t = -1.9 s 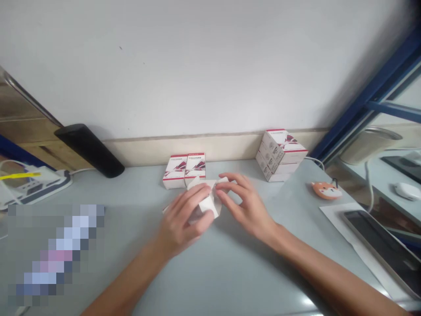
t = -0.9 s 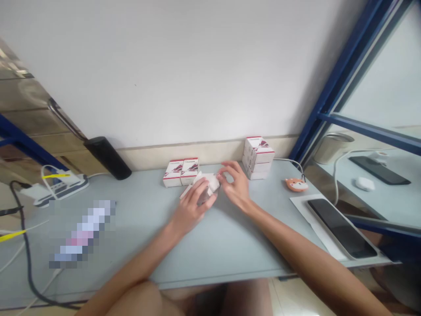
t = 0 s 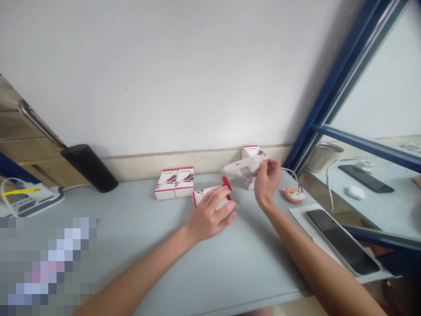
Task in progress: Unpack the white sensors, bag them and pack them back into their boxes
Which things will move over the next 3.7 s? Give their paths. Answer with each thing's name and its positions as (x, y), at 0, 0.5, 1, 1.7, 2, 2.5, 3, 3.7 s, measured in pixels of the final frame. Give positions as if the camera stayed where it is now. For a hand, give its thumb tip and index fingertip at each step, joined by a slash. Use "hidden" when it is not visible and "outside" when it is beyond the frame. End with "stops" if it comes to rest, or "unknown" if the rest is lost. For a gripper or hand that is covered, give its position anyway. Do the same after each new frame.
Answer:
white motion sensor: (243, 167) (204, 201) (199, 208) (205, 218) (204, 219) (193, 209) (202, 216) (209, 233)
clear plastic bag: (246, 166) (206, 197) (201, 202) (209, 207) (229, 181) (213, 174) stops
left hand: (231, 213)/(236, 207) (199, 204)/(205, 203) (188, 202)/(206, 202) (196, 215)/(215, 209) (199, 217)/(211, 210) (183, 208)/(201, 204) (193, 209)/(212, 207) (199, 219)/(220, 231)
right hand: (264, 161)/(264, 163) (225, 185)/(223, 187) (220, 188)/(217, 191) (221, 180)/(225, 196) (246, 163)/(242, 171) (233, 174)/(234, 168) (211, 186)/(209, 200) (264, 151)/(261, 161)

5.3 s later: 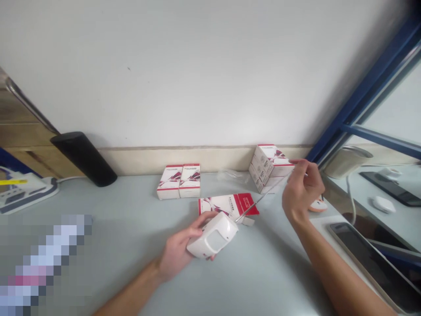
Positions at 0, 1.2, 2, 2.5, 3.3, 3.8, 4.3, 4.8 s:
white motion sensor: (213, 236) (198, 216) (186, 205) (195, 211) (198, 217) (204, 221) stops
clear plastic bag: (233, 177) (233, 177) (224, 175) (224, 184) (233, 187) (233, 191) (230, 193) (226, 191)
left hand: (201, 230)/(220, 217) (188, 211)/(207, 208) (177, 202)/(195, 195) (186, 207)/(202, 199) (187, 212)/(210, 211) (194, 216)/(215, 216) (190, 216)/(213, 224) (191, 218)/(212, 228)

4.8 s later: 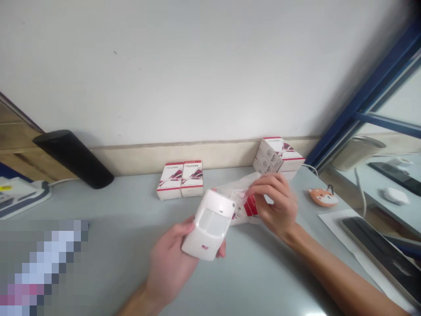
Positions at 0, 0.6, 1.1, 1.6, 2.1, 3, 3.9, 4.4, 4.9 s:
white motion sensor: (209, 225) (213, 230) (215, 230) (210, 219) (211, 222) (213, 210) (217, 197) stops
clear plastic bag: (237, 192) (240, 192) (239, 188) (225, 180) (220, 182) (226, 169) (220, 170) (219, 172) (217, 181)
left hand: (197, 222)/(221, 233) (198, 221)/(212, 196) (204, 223)/(213, 199) (199, 217)/(203, 191) (202, 224)/(208, 195) (200, 211)/(199, 190) (203, 205)/(202, 193) (205, 208)/(202, 192) (211, 216)/(206, 198)
right hand: (262, 188)/(249, 197) (264, 190)/(253, 199) (264, 191)/(252, 199) (231, 205)/(232, 199) (231, 203)/(234, 198) (230, 206)/(229, 190) (231, 205)/(226, 188) (230, 203)/(224, 191) (230, 203)/(223, 195)

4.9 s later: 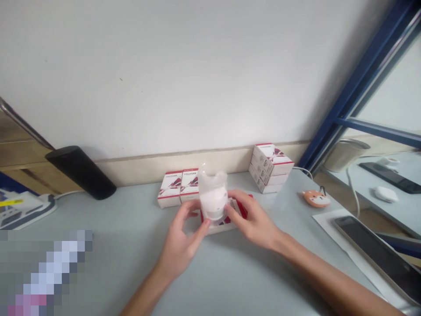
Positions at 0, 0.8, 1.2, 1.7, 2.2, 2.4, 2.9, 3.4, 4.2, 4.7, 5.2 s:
white motion sensor: (214, 201) (212, 203) (214, 204) (213, 202) (198, 196) (200, 197) (198, 197) (200, 200) (209, 217) (220, 205) (225, 202)
clear plastic bag: (213, 187) (211, 195) (215, 196) (212, 197) (204, 200) (204, 200) (204, 201) (204, 200) (212, 215) (223, 204) (225, 203)
left hand: (209, 220)/(204, 203) (212, 221)/(202, 202) (211, 220)/(207, 208) (211, 218)/(207, 206) (197, 208)/(197, 192) (197, 209)/(195, 189) (195, 207)/(193, 188) (205, 213)/(194, 189) (208, 217)/(213, 205) (227, 211)/(217, 192) (228, 186)/(239, 207)
right hand: (226, 207)/(220, 200) (224, 210)/(227, 218) (224, 219)/(222, 216) (220, 224)/(222, 219) (225, 209)/(222, 216) (229, 206)/(222, 203) (231, 202)/(230, 197) (218, 224)/(222, 201) (229, 213)/(225, 213) (242, 192)/(238, 195) (248, 183)/(247, 190)

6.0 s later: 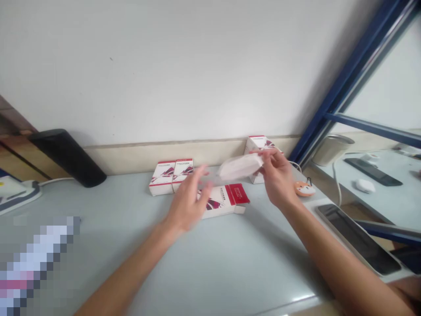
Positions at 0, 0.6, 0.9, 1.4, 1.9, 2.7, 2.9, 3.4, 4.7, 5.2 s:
red and white cardboard box: (216, 202) (207, 214) (217, 232) (203, 219) (206, 219) (211, 221) (207, 218) (210, 208) (204, 212) (202, 219)
white motion sensor: (241, 167) (250, 162) (233, 170) (218, 173) (223, 177) (226, 182) hidden hidden hidden hidden
clear plastic bag: (243, 165) (250, 162) (233, 168) (218, 171) (223, 175) (226, 178) hidden hidden hidden hidden
left hand: (210, 181)/(210, 169) (202, 192)/(206, 177) (217, 207)/(222, 190) (201, 195)/(207, 182) (205, 197)/(210, 183) (211, 201)/(217, 187) (205, 197)/(211, 183) (200, 193)/(203, 174) (184, 190)/(201, 175) (185, 190)/(206, 180)
right hand: (265, 151)/(260, 159) (262, 171)/(257, 175) (233, 197)/(223, 198) (225, 200)/(211, 195) (234, 185)/(244, 156) (233, 182)/(237, 160) (224, 192)/(219, 174) (231, 186)/(224, 179) (207, 217)/(195, 206) (211, 216)/(197, 212)

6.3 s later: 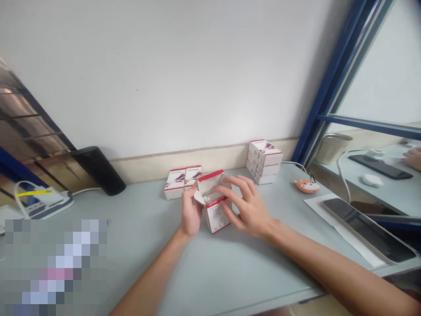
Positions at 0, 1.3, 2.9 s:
red and white cardboard box: (214, 207) (218, 209) (174, 179)
left hand: (196, 184)/(211, 177) (211, 195)/(221, 181) (165, 178)/(167, 178)
right hand: (225, 203)/(216, 190) (230, 192)/(227, 192) (174, 191)/(164, 184)

